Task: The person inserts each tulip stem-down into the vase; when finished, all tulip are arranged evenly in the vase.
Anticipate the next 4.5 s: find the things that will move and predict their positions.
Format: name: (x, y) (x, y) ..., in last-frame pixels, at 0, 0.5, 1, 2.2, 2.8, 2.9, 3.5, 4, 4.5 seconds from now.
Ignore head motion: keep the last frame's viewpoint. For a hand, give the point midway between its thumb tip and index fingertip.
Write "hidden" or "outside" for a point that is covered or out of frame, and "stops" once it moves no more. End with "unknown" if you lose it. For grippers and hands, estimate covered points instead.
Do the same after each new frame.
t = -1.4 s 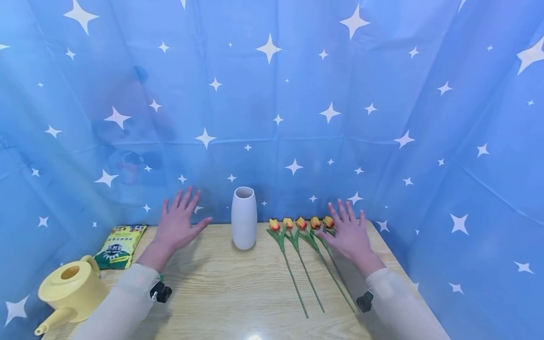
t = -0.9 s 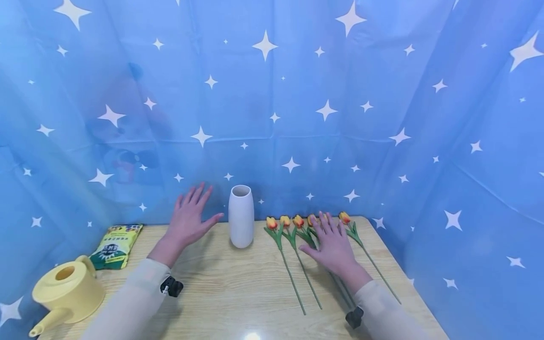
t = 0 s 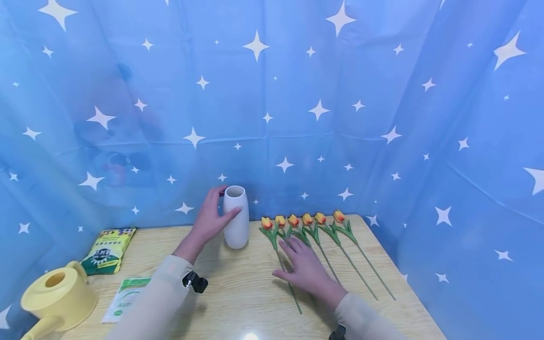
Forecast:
yellow-orange tulip: (275, 244) (275, 244) (274, 243) (281, 217) (301, 197) (303, 194) (317, 170) (321, 149) (284, 141)
right hand: (284, 257) (281, 258) (283, 258) (288, 241) (299, 218) (300, 213) (306, 187) (304, 166) (276, 159)

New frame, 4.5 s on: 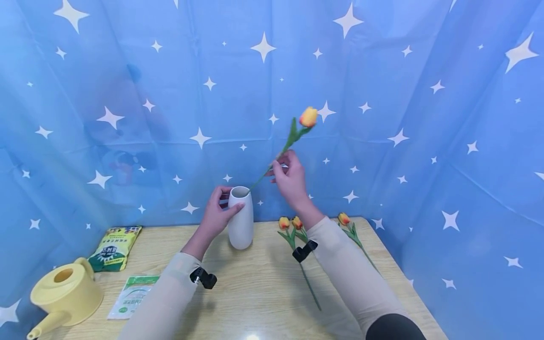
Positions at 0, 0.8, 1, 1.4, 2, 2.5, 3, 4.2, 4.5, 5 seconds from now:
yellow-orange tulip: (290, 143) (251, 156) (245, 160) (240, 168) (238, 188) stops
right hand: (281, 160) (254, 175) (251, 179) (249, 184) (250, 184) (265, 189) (288, 209) (300, 250) stops

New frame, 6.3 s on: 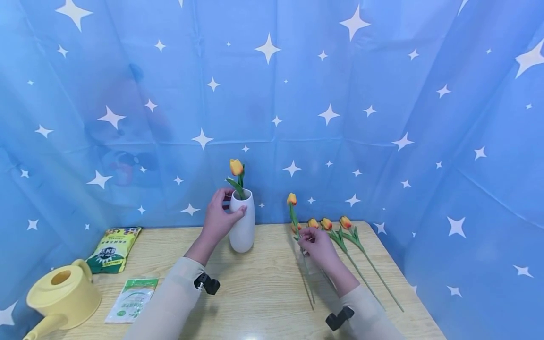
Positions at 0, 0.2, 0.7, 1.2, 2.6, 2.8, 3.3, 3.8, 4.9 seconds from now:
yellow-orange tulip: (296, 223) (298, 219) (308, 211) (323, 199) (326, 158) (318, 155) (293, 154) (275, 163) (252, 170)
right hand: (306, 237) (306, 234) (309, 227) (317, 211) (314, 166) (308, 163) (288, 165) (273, 173) (257, 183)

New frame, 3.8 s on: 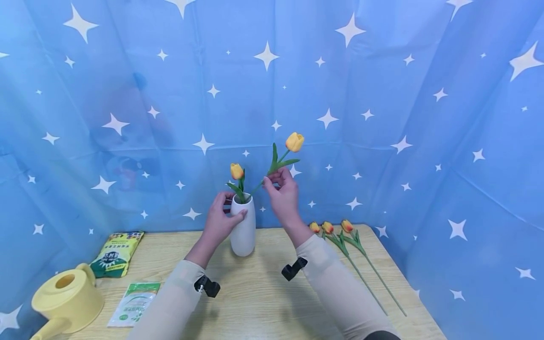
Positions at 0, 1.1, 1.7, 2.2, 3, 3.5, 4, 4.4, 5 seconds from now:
yellow-orange tulip: (275, 166) (252, 173) (244, 189) (243, 194) stops
right hand: (273, 176) (257, 186) (254, 192) (254, 192) (275, 203) (302, 227) (318, 245) (320, 255) (321, 258)

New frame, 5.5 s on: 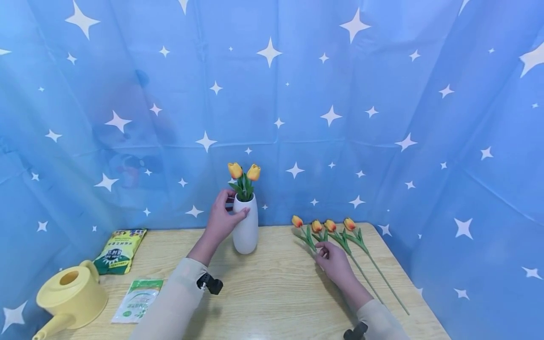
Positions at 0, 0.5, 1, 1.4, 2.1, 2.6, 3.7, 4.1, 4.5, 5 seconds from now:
yellow-orange tulip: (310, 243) (317, 225) (327, 216) (331, 208) (339, 191) (339, 175) (286, 160) (258, 167) (240, 178) (234, 180)
right hand: (322, 253) (324, 239) (328, 229) (327, 222) (329, 202) (326, 183) (279, 171) (258, 178) (246, 187) (243, 191)

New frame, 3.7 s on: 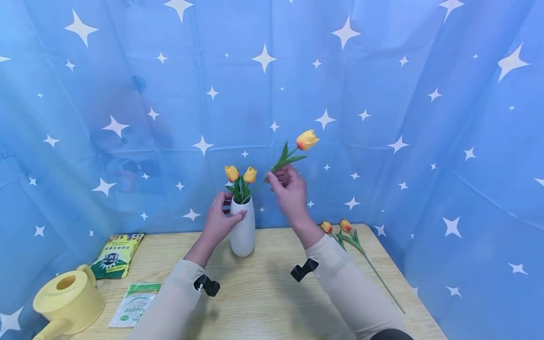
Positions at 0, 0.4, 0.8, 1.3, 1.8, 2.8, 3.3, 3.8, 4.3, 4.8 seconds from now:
yellow-orange tulip: (281, 162) (254, 169) (236, 180) (230, 182) (231, 188) (235, 192) (235, 195) stops
right hand: (275, 173) (254, 180) (242, 189) (240, 193) (239, 199) (240, 197) (240, 200) (249, 199) (282, 213) (315, 235)

